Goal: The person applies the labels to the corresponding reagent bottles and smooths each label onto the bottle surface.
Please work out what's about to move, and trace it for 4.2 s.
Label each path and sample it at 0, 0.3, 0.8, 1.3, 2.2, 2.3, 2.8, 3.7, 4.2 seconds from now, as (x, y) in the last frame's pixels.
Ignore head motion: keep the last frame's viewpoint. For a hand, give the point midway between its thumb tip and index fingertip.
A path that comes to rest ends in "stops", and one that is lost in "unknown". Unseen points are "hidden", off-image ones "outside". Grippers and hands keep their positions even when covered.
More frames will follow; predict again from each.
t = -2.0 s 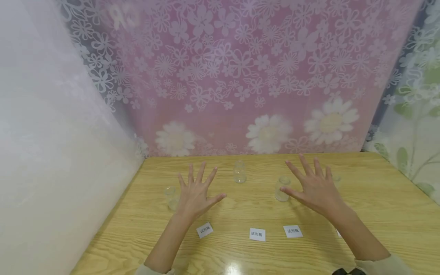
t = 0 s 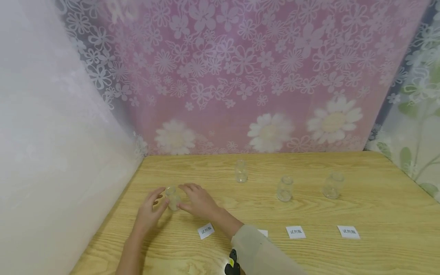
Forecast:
small clear glass bottle: (173, 199) (174, 199) (182, 198) (191, 197) (203, 196) stops
white printed label: (206, 231) (206, 231) (206, 231) (206, 231) (206, 231) (206, 231) (206, 231) (206, 231) (206, 221)
left hand: (172, 194) (174, 197) (183, 195) (192, 194) unknown
right hand: (183, 195) (182, 196) (189, 194) (198, 193) (211, 192) (211, 192) (217, 193) (214, 229) (214, 222)

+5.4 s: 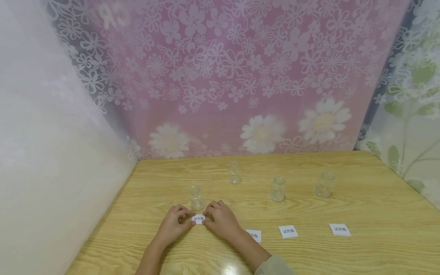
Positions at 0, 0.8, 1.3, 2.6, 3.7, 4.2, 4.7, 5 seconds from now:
left hand: (200, 219) (201, 218) (200, 214) (199, 213) (201, 215) (198, 213) (194, 210) (193, 209)
right hand: (208, 219) (207, 218) (207, 213) (209, 208) (203, 216) stops

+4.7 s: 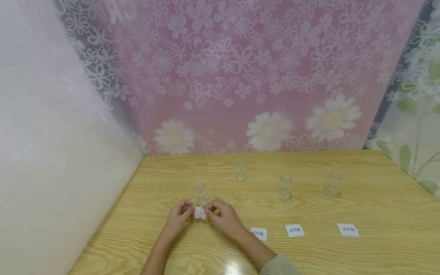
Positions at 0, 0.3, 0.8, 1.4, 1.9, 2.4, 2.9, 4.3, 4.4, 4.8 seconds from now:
white printed label: (202, 214) (201, 214) (201, 215) (204, 210) (204, 210) (204, 210) (206, 209) (205, 204) stops
blank white label backing paper: (197, 212) (196, 212) (194, 211) (188, 209) (189, 214) stops
left hand: (199, 207) (198, 206) (196, 203) (187, 204) (188, 206) (188, 205) (204, 209) stops
right hand: (209, 210) (209, 212) (210, 212) (215, 208) (216, 208) stops

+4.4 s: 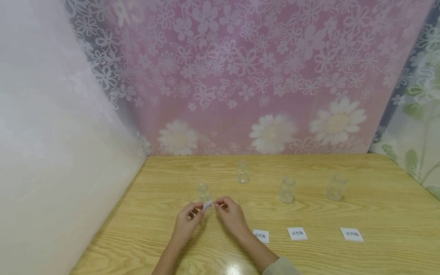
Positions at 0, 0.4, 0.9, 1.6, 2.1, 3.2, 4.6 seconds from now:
left hand: (210, 208) (208, 207) (206, 208) (206, 206) (206, 204) (206, 203) (204, 197)

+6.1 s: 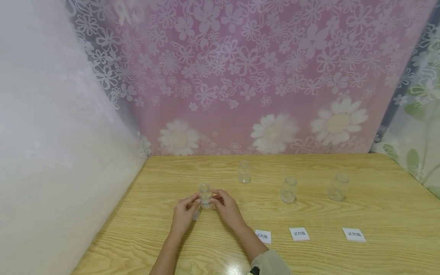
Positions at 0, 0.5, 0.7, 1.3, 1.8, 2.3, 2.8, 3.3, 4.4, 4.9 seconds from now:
left hand: (204, 197) (204, 197) (204, 197) (204, 199) (205, 199) (205, 198) (204, 197) (203, 195) (242, 166) (246, 169)
right hand: (215, 195) (216, 197) (216, 197) (212, 199) (211, 200) (214, 198) (214, 196) (217, 198) (256, 164) (253, 168)

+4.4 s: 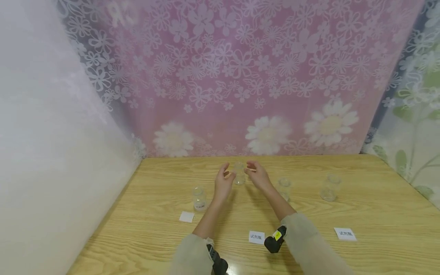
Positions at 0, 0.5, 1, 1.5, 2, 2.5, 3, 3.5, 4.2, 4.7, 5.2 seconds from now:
small clear glass bottle: (239, 173) (240, 175) (240, 179) (240, 184) (239, 189) (240, 195) stops
white printed label: (256, 238) (256, 238) (256, 238) (256, 238) (256, 238) (256, 238) (256, 238) (256, 238) (255, 237) (247, 230) (241, 222)
left hand: (236, 167) (241, 170) (241, 175) (240, 180) (241, 185) (241, 190) (241, 192) (246, 207) (257, 236) (248, 230) (241, 221)
right hand: (250, 165) (248, 170) (248, 174) (247, 179) (248, 184) (248, 189) (248, 191) (257, 205) (263, 236) (255, 230) (249, 222)

